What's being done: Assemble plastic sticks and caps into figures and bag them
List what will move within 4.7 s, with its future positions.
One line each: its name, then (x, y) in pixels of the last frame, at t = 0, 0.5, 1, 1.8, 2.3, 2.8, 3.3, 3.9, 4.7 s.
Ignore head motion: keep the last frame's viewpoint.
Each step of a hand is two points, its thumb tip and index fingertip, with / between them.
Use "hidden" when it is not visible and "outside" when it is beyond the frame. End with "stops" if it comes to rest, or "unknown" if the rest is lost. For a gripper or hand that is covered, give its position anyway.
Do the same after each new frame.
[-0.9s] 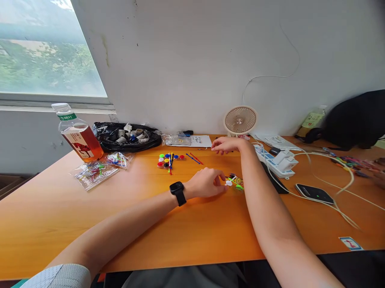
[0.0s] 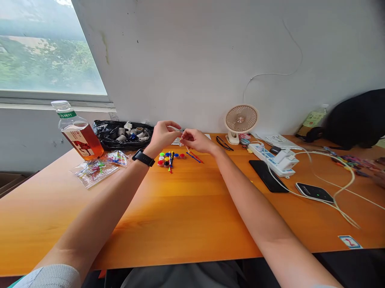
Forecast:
white plastic stick: (182, 136) (186, 136) (185, 143) (191, 156) stops
black plastic stick: (232, 175) (232, 175) (232, 175) (232, 175) (232, 175) (232, 175) (232, 175) (221, 176) (207, 149)
black round cap: (233, 175) (233, 175) (233, 175) (233, 175) (233, 175) (233, 175) (233, 175) (219, 175) (205, 149)
left hand: (181, 134)/(180, 130) (189, 139)/(187, 134) (185, 152)/(181, 149) (184, 167)/(184, 165) (182, 165)/(183, 165) (177, 163)/(178, 163) (224, 188)/(230, 182) (213, 174)/(211, 178) (203, 152)/(207, 152)
right hand: (176, 142)/(183, 140) (186, 137)/(188, 134) (181, 147)/(185, 150) (192, 160)/(190, 154) (192, 159)/(188, 153) (201, 150)/(197, 144) (214, 142)/(209, 139) (209, 149)/(204, 145) (196, 143)/(204, 149)

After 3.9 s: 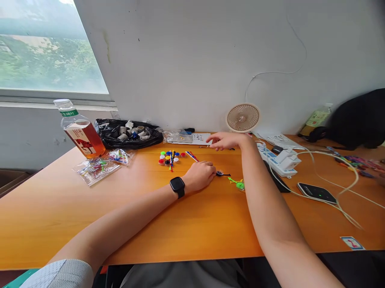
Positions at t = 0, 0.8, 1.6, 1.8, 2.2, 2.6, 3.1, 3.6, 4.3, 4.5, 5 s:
black plastic stick: (221, 174) (207, 148) (190, 139) (192, 144) (196, 156) stops
black round cap: (220, 174) (206, 148) (189, 134) (186, 138) (187, 151) (187, 162) (182, 158) stops
green plastic stick: (236, 183) (236, 183) (236, 183) (236, 183) (236, 183) (236, 183) (236, 183) (236, 183) (248, 186) (241, 185) (230, 193)
green round cap: (240, 186) (240, 186) (240, 186) (240, 186) (240, 186) (240, 186) (240, 186) (240, 186) (234, 188) (233, 189) (229, 191)
left hand: (214, 173)/(212, 177) (204, 151)/(208, 151) (190, 138)/(192, 136) (188, 143)/(187, 141) (196, 167)/(194, 166) (186, 164)/(185, 159) (182, 163)/(185, 157) (181, 162)/(185, 153) (241, 207)/(245, 198) (233, 196)/(233, 198) (229, 194)/(231, 193)
right hand: (210, 148)/(205, 144) (196, 142)/(205, 148) (189, 138)/(190, 135) (186, 139)/(190, 140) (194, 155)/(195, 155) (196, 147)/(197, 149) (200, 146)/(201, 147) (204, 150)/(202, 150) (220, 138)/(217, 136) (218, 139)/(216, 136) (211, 146)/(207, 141)

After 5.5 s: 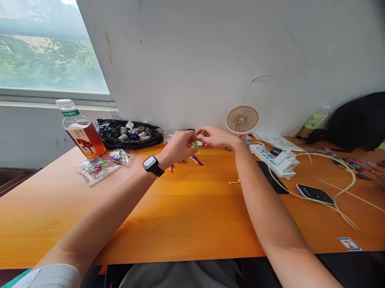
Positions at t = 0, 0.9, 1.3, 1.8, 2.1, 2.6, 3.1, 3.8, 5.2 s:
green plastic stick: (197, 146) (187, 145) (188, 145) (193, 150) (195, 157) (195, 158) stops
green round cap: (196, 144) (186, 142) (186, 144) (190, 156) (192, 164) (196, 176) (180, 167) hidden hidden
yellow plastic stick: (235, 182) (235, 182) (235, 182) (235, 182) (235, 182) (235, 182) (235, 182) (235, 182) (202, 140)
left hand: (193, 147)/(196, 145) (184, 145)/(188, 142) (185, 147)/(186, 145) (188, 151)/(187, 148) (191, 158)/(193, 158) (197, 181)/(197, 179) (177, 169)/(179, 170) (200, 172)/(206, 168) (196, 143)/(198, 140)
right hand: (195, 139)/(195, 138) (185, 141)/(185, 140) (185, 145)/(186, 142) (183, 147)/(187, 147) (191, 154)/(193, 154) (195, 153)/(191, 152) (195, 157)/(195, 155) (212, 144)/(208, 143) (199, 142)/(196, 141)

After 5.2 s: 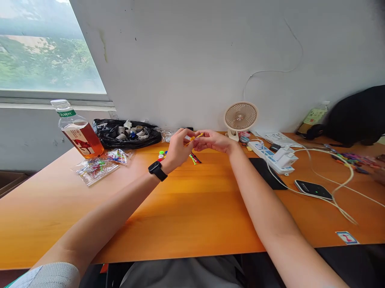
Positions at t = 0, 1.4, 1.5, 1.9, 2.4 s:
yellow plastic stick: (196, 138) (187, 134) (186, 136) (194, 144) (191, 154)
left hand: (194, 140)/(195, 138) (188, 136)/(187, 135) (189, 137)/(188, 136) (192, 149)/(192, 148) (201, 174)/(203, 177)
right hand: (196, 140)/(194, 139) (184, 137)/(185, 135) (183, 136)/(187, 136) (187, 142)/(195, 144) (190, 155)/(192, 156)

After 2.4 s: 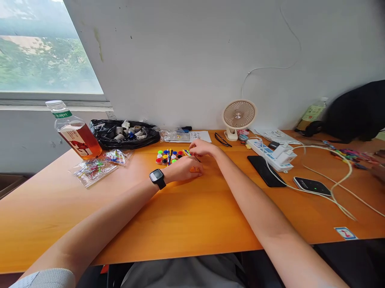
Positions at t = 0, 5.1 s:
left hand: (199, 173)/(202, 176) (144, 210)/(153, 190)
right hand: (188, 155)/(191, 155) (171, 161)/(168, 153)

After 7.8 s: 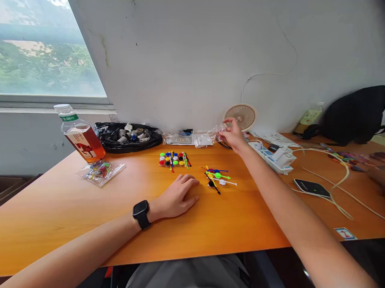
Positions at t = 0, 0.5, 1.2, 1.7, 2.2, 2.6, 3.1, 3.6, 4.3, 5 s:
clear plastic bag: (209, 137) (200, 139) hidden hidden hidden hidden hidden hidden hidden hidden
yellow stick with round cap: (212, 177) (212, 177) (214, 163) (218, 165) (214, 164) (208, 157) (193, 152) (195, 156) (196, 158) hidden
black stick with round cap: (212, 184) (212, 184) hidden hidden hidden hidden hidden hidden (209, 159) (194, 160)
green stick with round cap: (218, 175) (218, 175) (224, 174) (227, 173) hidden hidden hidden hidden (228, 169) hidden
blue stick with round cap: (217, 171) (217, 171) (221, 165) (222, 168) hidden hidden hidden hidden hidden hidden
pile of colorful caps and sticks: (173, 160) (173, 160) (170, 157) (163, 158) stops
left hand: (197, 198)/(202, 187) (197, 199)/(201, 191) (192, 161)/(192, 155) (185, 161)/(187, 155) (186, 162)/(185, 164) (206, 179)/(201, 178) (193, 161)/(194, 147) (192, 165)/(189, 166) (192, 165)/(192, 159) (196, 166)/(196, 165)
right hand: (217, 130)/(220, 122) (194, 157)/(193, 155) (220, 175)/(212, 164) (222, 172)/(224, 172) (216, 169)/(219, 170) (211, 161)/(210, 163) (192, 151)/(191, 152) (196, 157)/(195, 155) (213, 165)/(212, 163) (192, 160)/(195, 163)

